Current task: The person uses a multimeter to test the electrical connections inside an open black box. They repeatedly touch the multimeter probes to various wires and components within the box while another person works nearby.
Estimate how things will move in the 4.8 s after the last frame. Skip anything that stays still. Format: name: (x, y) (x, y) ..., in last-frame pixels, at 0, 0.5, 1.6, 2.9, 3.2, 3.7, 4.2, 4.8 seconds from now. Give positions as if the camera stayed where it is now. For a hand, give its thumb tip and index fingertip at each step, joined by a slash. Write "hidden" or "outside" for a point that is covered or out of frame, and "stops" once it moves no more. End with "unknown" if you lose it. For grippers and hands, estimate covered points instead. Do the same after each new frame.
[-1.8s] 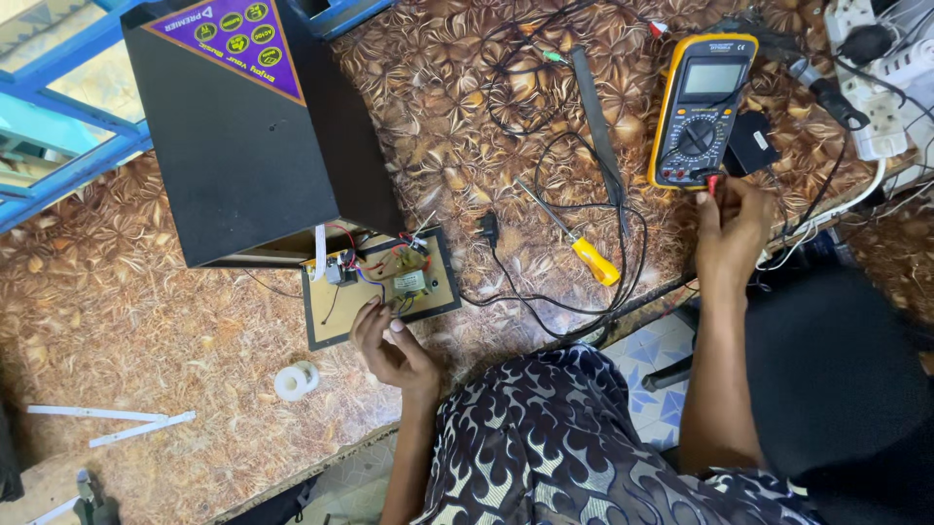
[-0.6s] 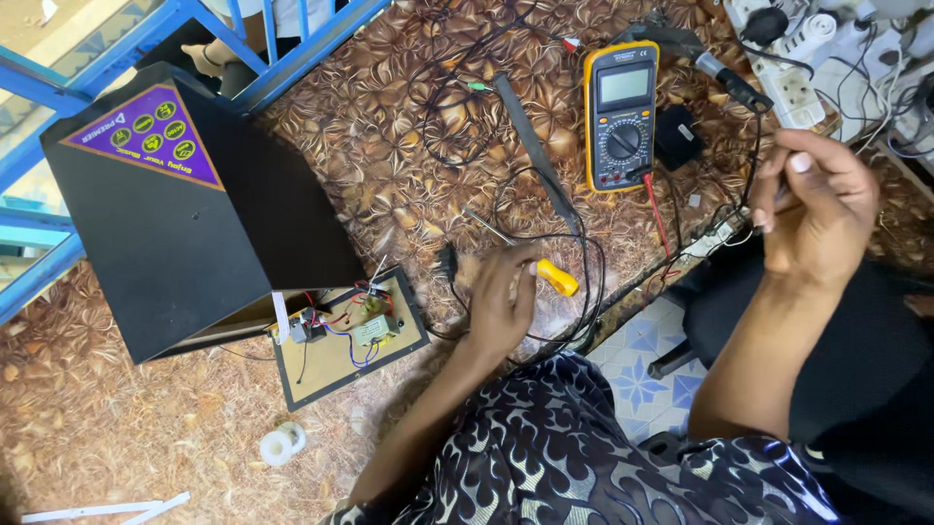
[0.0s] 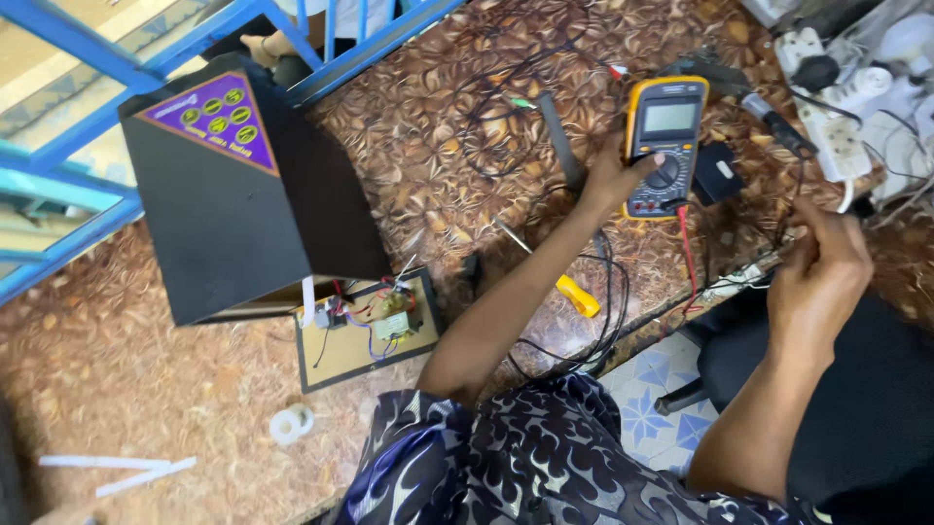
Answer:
yellow digital multimeter: (663, 147) (582, 171) (437, 159) (432, 167) stops
grey test probe with red lead: hidden hidden hidden hidden (544, 428) (522, 410) (508, 413) (510, 408)
left hand: (662, 154)/(646, 136) (564, 200)/(550, 155) (423, 174)/(406, 157) (544, 383)/(558, 369) (544, 437)/(559, 448) (537, 447)/(554, 389) (493, 440)/(501, 407) (486, 435)/(490, 416)
right hand: (815, 230)/(796, 199) (722, 238)/(704, 210) (671, 255)/(688, 234) (579, 345)/(579, 381) (567, 363)/(525, 300) (597, 384)/(562, 398) (476, 435)/(441, 418) (576, 401)/(548, 382)

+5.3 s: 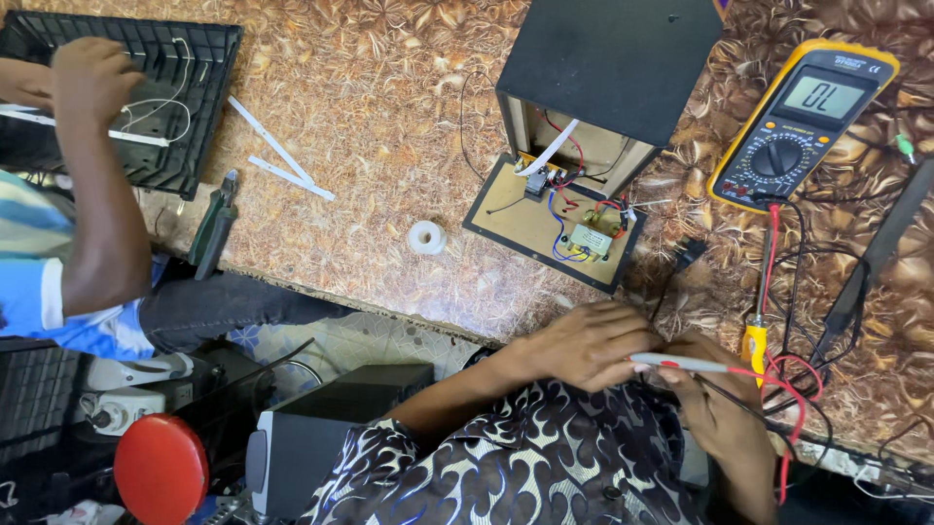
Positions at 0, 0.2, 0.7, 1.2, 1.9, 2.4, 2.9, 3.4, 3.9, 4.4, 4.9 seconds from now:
grey test probe with red lead: (671, 362) (609, 347) (622, 353) (574, 346) (562, 355) (561, 356) (484, 306) (392, 228) (340, 236) (614, 342) (599, 336)
grey test probe with black lead: (660, 369) (704, 299) (721, 361) (661, 405) (660, 386) (663, 384) outside (709, 419) outside (689, 270) (680, 274)
left hand: (640, 367)/(653, 350) (599, 354)/(626, 326) (583, 320)/(627, 307) (606, 329)/(611, 321) (595, 345)/(611, 357) (590, 344)/(610, 355) (484, 285)/(506, 256) (421, 224)/(453, 220) (514, 278)/(533, 268) (652, 338)/(666, 336) (635, 327)/(639, 319)
right hand: (666, 366)/(655, 363) (726, 367)/(715, 322) (733, 400)/(772, 351) (634, 400)/(640, 383) (638, 350)/(634, 323) (642, 346)/(635, 321) outside (728, 437)/(684, 409) outside/(911, 354) (683, 282)/(707, 254) (682, 289)/(676, 248)

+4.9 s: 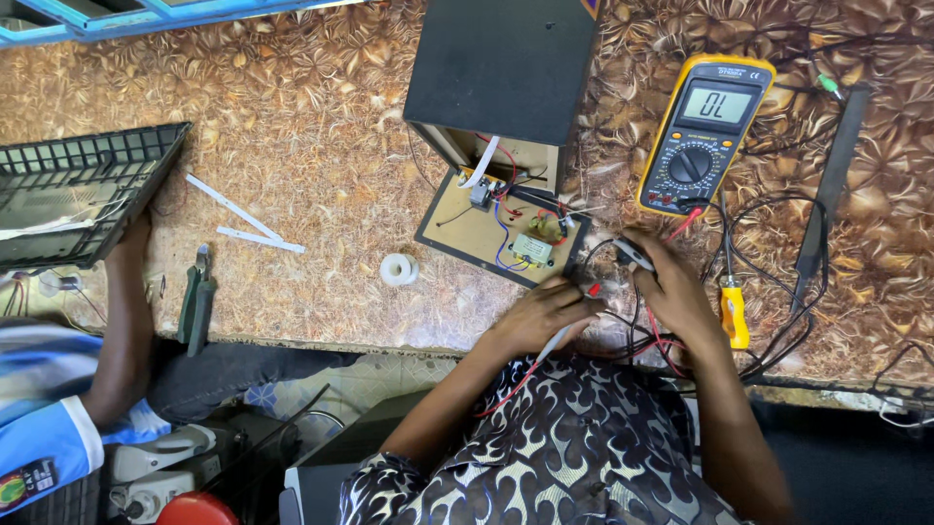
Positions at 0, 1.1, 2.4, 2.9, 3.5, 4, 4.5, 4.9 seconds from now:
grey test probe with red lead: (563, 332) (440, 336) (512, 341) (511, 341) (508, 342) (509, 353) (506, 327) (505, 323)
grey test probe with black lead: (633, 255) (699, 258) (575, 250) (562, 260) (547, 265) (577, 236) (573, 244) (569, 244)
speaker back panel with transformer: (502, 229) (502, 229) (478, 229) stops
left hand: (594, 318)/(599, 308) (455, 316)/(484, 303) (534, 325)/(548, 306) (536, 324)/(548, 305) (535, 323)/(547, 305) (534, 337)/(545, 323) (536, 315)/(533, 295) (518, 321)/(528, 296)
right hand: (639, 269)/(624, 231) (725, 242)/(671, 263) (554, 243)/(545, 231) (544, 256)/(532, 237) (538, 249)/(542, 234) (550, 227)/(537, 222) (541, 247)/(532, 222) (547, 247)/(546, 239)

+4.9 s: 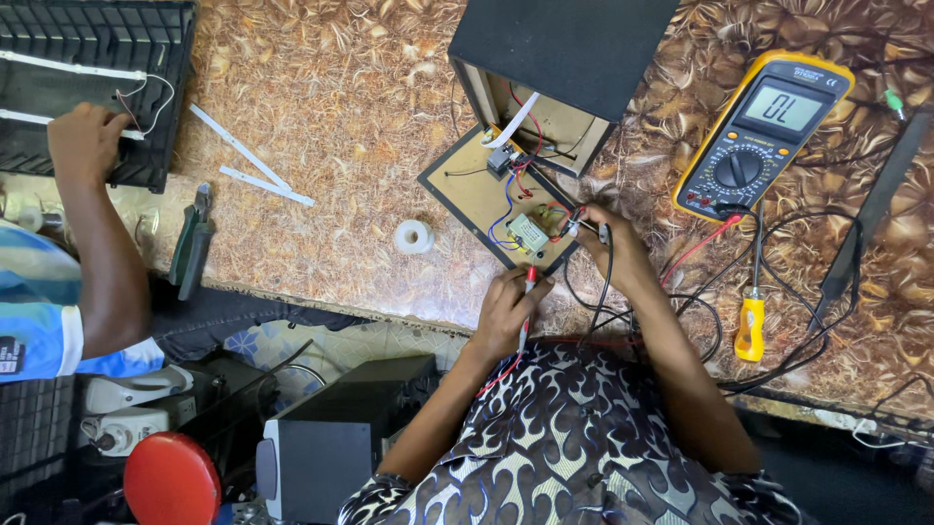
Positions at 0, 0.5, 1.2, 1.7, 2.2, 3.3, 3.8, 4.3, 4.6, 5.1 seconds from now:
grey test probe with red lead: (527, 306) (509, 309) (491, 309) (494, 307) (493, 306) (493, 306) (496, 304) (493, 306) (492, 305) (483, 306)
grey test probe with black lead: (601, 232) (605, 224) (650, 237) (621, 248) (534, 226) (558, 227) (570, 222) (616, 240) (603, 258) (601, 261)
speaker back panel with transformer: (504, 204) (494, 199) (486, 197) stops
left hand: (542, 306)/(555, 281) (519, 298)/(528, 279) (510, 292)/(515, 272) (511, 288)/(516, 274) (508, 288)/(514, 274) (507, 285)/(511, 273) (505, 286)/(513, 275) (506, 284)/(515, 273) (505, 286)/(514, 273) (496, 283)/(500, 270)
right hand: (578, 232)/(577, 224) (569, 231)/(559, 231) (609, 227)/(598, 211) (586, 208)/(567, 206) (539, 216)/(536, 215) (536, 219)/(542, 216) (535, 214)/(540, 214) (590, 212)/(572, 192) (560, 229)/(566, 221) (552, 235)/(557, 230)

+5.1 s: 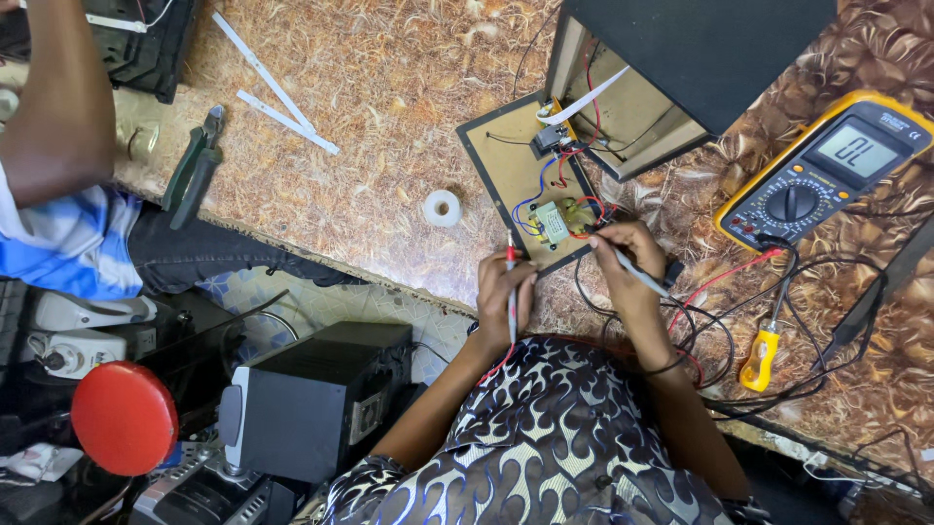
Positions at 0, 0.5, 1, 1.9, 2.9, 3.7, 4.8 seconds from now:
grey test probe with red lead: (512, 296) (501, 277) (507, 284) (510, 285) (519, 293) (545, 340) (549, 275)
grey test probe with black lead: (633, 270) (608, 285) (584, 290) (586, 288) (661, 305) (713, 277) (713, 277)
speaker back panel with transformer: (531, 182) (531, 182) (538, 184) (539, 185) (549, 211) (549, 211) (595, 198)
left hand: (530, 275)/(537, 263) (531, 257)/(510, 242) (537, 256)/(525, 256) (544, 259)/(530, 257) (547, 266)/(535, 263) (570, 305)/(555, 312) (580, 257)/(564, 248)
right hand: (594, 236)/(601, 231) (596, 255)/(580, 240) (583, 273)/(570, 268) (580, 265)/(573, 265) (671, 292)/(670, 274) (832, 445)/(833, 433) (710, 445)/(721, 454)

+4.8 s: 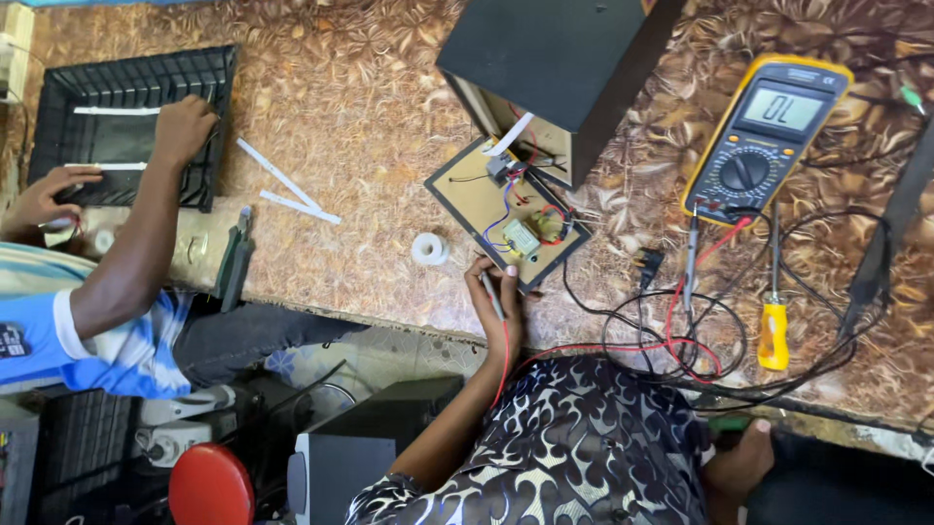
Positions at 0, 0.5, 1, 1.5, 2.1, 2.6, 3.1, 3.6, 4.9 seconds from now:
grey test probe with red lead: (492, 293) (469, 298) (461, 304) (445, 312) (438, 311) stops
speaker back panel with transformer: (506, 214) (466, 219) (454, 224) (463, 237) (458, 238) (463, 240) (460, 241) (461, 239) (470, 242)
green-handled small tool: (728, 424) (653, 320) (692, 303) (562, 273) (557, 266) (555, 265) (557, 262) (566, 260) (560, 266)
left hand: (512, 268)/(499, 265) (483, 273)/(470, 268) (480, 276)/(465, 265) (474, 283)/(474, 270) (468, 285)/(476, 269) (472, 286)/(484, 273) (481, 290)/(497, 280) (478, 293)/(497, 288) (483, 294)/(510, 301)
right hand: (735, 418)/(747, 424) (666, 342)/(681, 350) (679, 325)/(689, 308) (565, 293)/(561, 277) (557, 278)/(541, 258) (553, 272)/(539, 257) (555, 260)/(534, 252) (560, 265)/(549, 250) (555, 275)/(542, 262)

